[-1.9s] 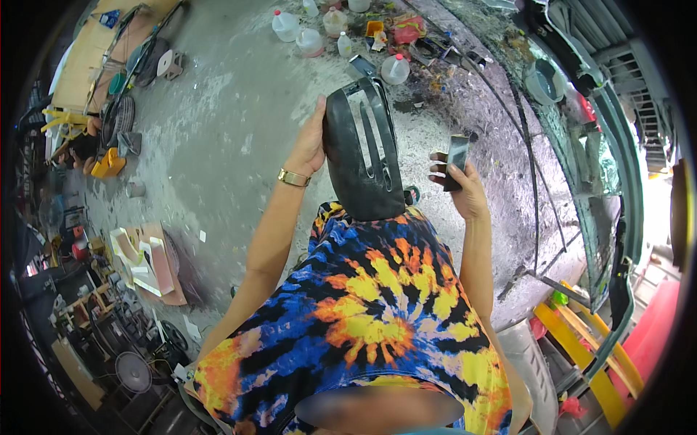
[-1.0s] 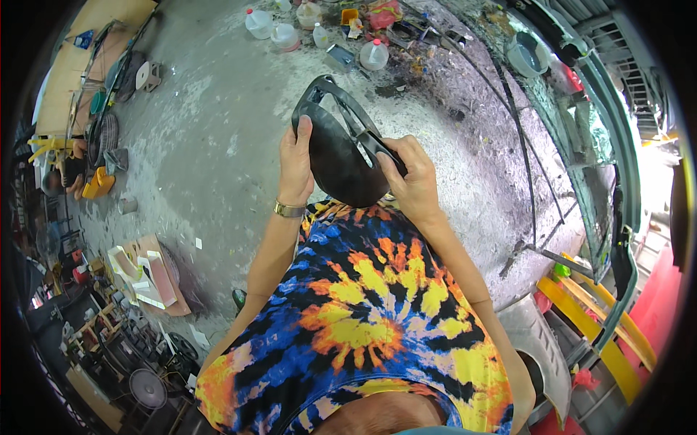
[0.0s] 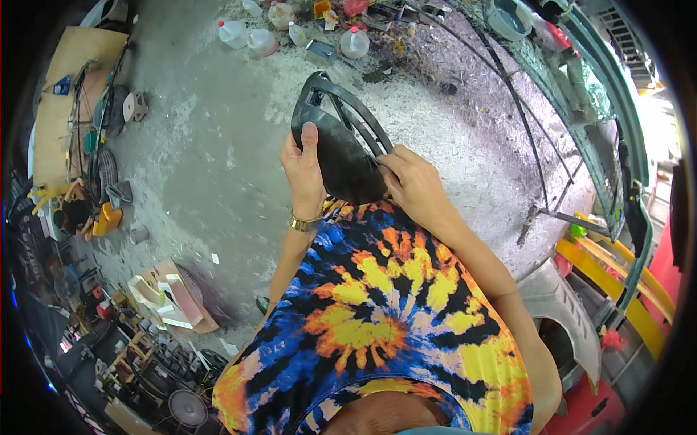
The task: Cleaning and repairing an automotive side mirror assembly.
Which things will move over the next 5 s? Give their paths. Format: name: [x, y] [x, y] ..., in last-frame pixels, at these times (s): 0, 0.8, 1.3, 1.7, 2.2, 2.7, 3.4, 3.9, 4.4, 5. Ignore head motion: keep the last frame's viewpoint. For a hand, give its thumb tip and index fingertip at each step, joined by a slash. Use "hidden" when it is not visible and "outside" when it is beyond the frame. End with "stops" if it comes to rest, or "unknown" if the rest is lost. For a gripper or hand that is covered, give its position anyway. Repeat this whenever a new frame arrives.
black side mirror housing: [342, 141] [343, 141] [346, 138] [337, 129] [347, 136] [340, 138] [356, 138] [364, 136] [366, 144] [365, 148]
dark sandpaper block: [377, 162] [374, 157] [404, 92] [357, 185] [383, 208] [375, 161] [473, 114] [452, 151] [425, 185] [392, 189]
left hand: [307, 125]/[318, 117] [303, 126]/[315, 119] [286, 114]/[309, 105] [287, 104]/[313, 99] [292, 104]/[316, 101] [295, 106]/[319, 104] [289, 101]/[321, 106] [298, 94]/[323, 117] [321, 99]/[340, 100] [365, 132]/[315, 97]
right hand: [382, 163]/[379, 155] [375, 161]/[375, 154] [408, 109]/[407, 91] [386, 197]/[380, 179] [398, 214]/[393, 196] [386, 174]/[388, 164] [472, 113]/[463, 99] [456, 146]/[445, 138] [415, 191]/[406, 179] [389, 204]/[386, 197]

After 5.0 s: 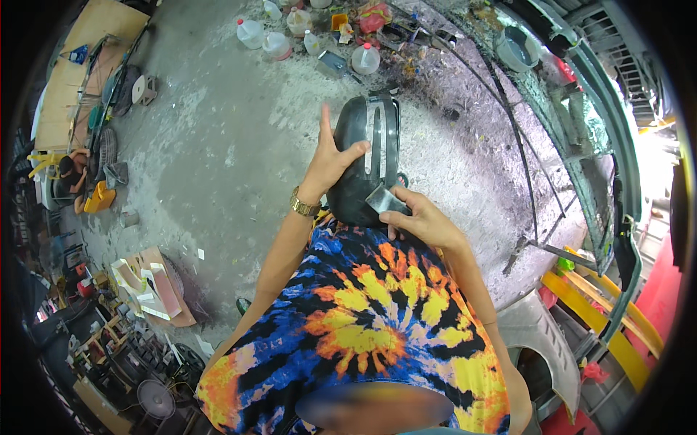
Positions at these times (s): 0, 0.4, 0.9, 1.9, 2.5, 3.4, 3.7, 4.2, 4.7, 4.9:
black side mirror housing: [365, 161] [365, 160] [360, 146] [365, 159] [371, 163] [361, 159] [365, 156] [360, 158] [340, 150] [338, 147]
dark sandpaper block: [387, 202] [379, 206] [387, 208] [377, 173] [384, 184] [383, 174] [374, 177] [418, 184] [471, 166] [439, 166]
left hand: [367, 145]/[324, 106] [368, 103]/[361, 105] [356, 83]/[359, 89] [338, 137]/[338, 159] [348, 147]/[344, 169] [332, 148]/[336, 169] [338, 148]/[339, 171] [327, 140]/[332, 162] [276, 117]/[294, 135] [298, 123]/[309, 145]
right hand: [383, 216]/[380, 210] [375, 219]/[378, 213] [386, 219]/[388, 206] [386, 185]/[391, 183] [390, 200]/[392, 194] [387, 187]/[386, 172] [379, 183]/[377, 170] [413, 187]/[412, 175] [466, 158]/[464, 152] [432, 162]/[433, 155]

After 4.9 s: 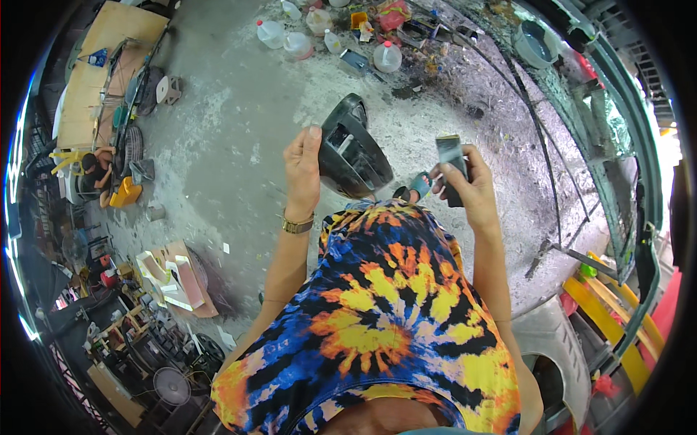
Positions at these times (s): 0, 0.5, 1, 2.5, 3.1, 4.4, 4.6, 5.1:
black side mirror housing: [352, 149] [331, 131] [347, 192] [208, 228] [144, 236] [136, 221] [135, 225] [140, 232]
dark sandpaper block: [453, 169] [443, 154] [436, 120] [163, 186] [110, 208] [131, 194] stops
left hand: [312, 126]/[323, 147] [350, 160]/[335, 172] [319, 185]/[334, 193] [178, 267]/[188, 256] [138, 258]/[139, 237] [133, 222]/[134, 212] [138, 233]/[140, 226] [139, 236]/[142, 232]
right hand: [445, 164]/[448, 157] [437, 146]/[422, 125] [417, 118]/[417, 108] [165, 199]/[168, 204] [112, 215]/[117, 217] [122, 197]/[122, 192] [132, 203]/[133, 198] [130, 203]/[133, 201]

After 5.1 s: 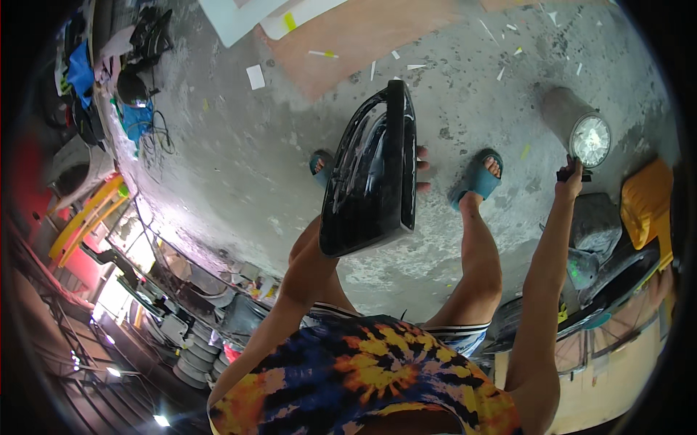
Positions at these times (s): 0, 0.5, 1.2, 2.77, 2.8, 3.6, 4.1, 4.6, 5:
black side mirror housing: [369, 174] [340, 182] [306, 149] [365, 256] [368, 259] [350, 231] [328, 228] stops
dark sandpaper block: [573, 174] [498, 183] [409, 228] [364, 266] [366, 266] [346, 254] [345, 248] [334, 239] [332, 242]
metal can with red-striped label: [575, 126] [459, 168] [398, 236] hidden hidden hidden hidden hidden hidden
left hand: [382, 158]/[411, 143] [318, 227]/[329, 205] [296, 226]/[290, 209] [327, 231]/[359, 218] [325, 235]/[359, 218] [328, 231]/[334, 213] [324, 240]/[323, 221] [309, 234]/[323, 217] [307, 231]/[322, 218]
right hand: [583, 160]/[576, 160] [492, 194]/[493, 175] [412, 236]/[411, 220] [363, 267]/[352, 254] [363, 267]/[353, 253] [355, 261]/[338, 251] [348, 258]/[335, 246] [337, 251]/[327, 237] [338, 254]/[326, 241]

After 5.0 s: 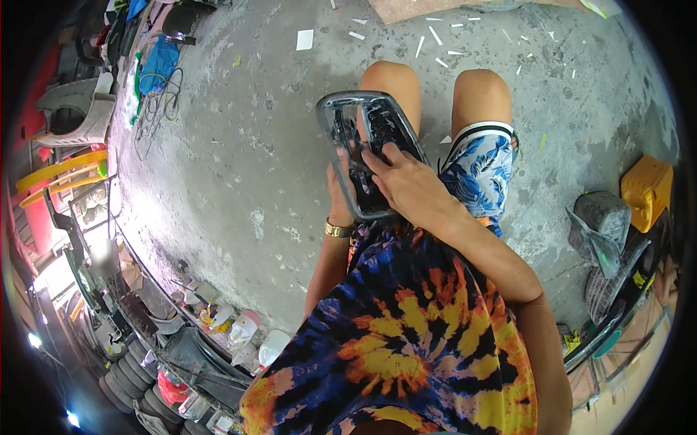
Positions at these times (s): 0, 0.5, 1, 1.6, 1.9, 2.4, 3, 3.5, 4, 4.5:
black side mirror housing: [368, 150] [389, 152] [402, 157] [410, 158] [411, 160] [409, 158] [366, 156] [371, 165] [390, 163] [384, 156]
dark sandpaper block: [378, 153] [390, 128] [416, 115] [408, 109] [416, 112] [410, 109] [385, 153] [363, 180] [372, 180] [376, 173]
left hand: [339, 146]/[360, 139] [361, 129]/[368, 119] [378, 127]/[375, 122] [383, 124]/[377, 125] [386, 125]/[379, 126] [386, 123]/[380, 126] [348, 129]/[349, 124] [344, 134]/[348, 129] [360, 135]/[354, 133] [356, 133]/[353, 128]
right hand: [380, 178]/[370, 152] [398, 145]/[395, 125] [391, 125]/[397, 115] [389, 114]/[388, 112] [396, 116]/[394, 116] [391, 110]/[391, 113] [367, 167]/[378, 138] [356, 193]/[362, 161] [362, 190]/[366, 162] [362, 184]/[364, 156]

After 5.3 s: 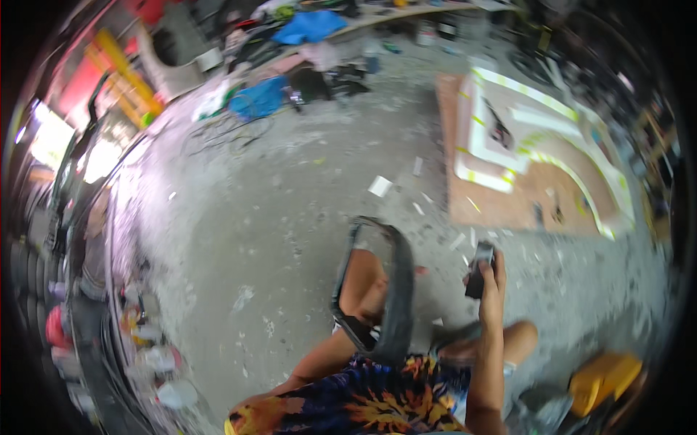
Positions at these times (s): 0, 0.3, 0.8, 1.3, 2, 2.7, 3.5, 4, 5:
black side mirror housing: [377, 288] [401, 250] [324, 220] [75, 123] [74, 137] [90, 131] [67, 143] [89, 121] [146, 112]
dark sandpaper block: [479, 270] [457, 224] [407, 200] [140, 90] [104, 113] [114, 108] [97, 120] [122, 102] [184, 113]
small blue corded power tool: hidden hidden hidden hidden hidden [256, 28] [256, 28] [256, 28] [281, 61]
left hand: [399, 274]/[416, 265] [425, 232]/[439, 229] [356, 189]/[381, 192] [90, 79]/[140, 71] [103, 107]/[113, 115] [93, 122]/[103, 131] [92, 135]/[103, 142] [125, 101]/[134, 102] [186, 95]/[189, 95]
right hand: [481, 258]/[484, 245] [455, 217]/[456, 207] [385, 183]/[387, 159] [165, 108]/[165, 122] [335, 124]/[341, 129] [295, 110]/[299, 114] [256, 92]/[264, 93] [246, 93]/[252, 96] [291, 95]/[295, 99]

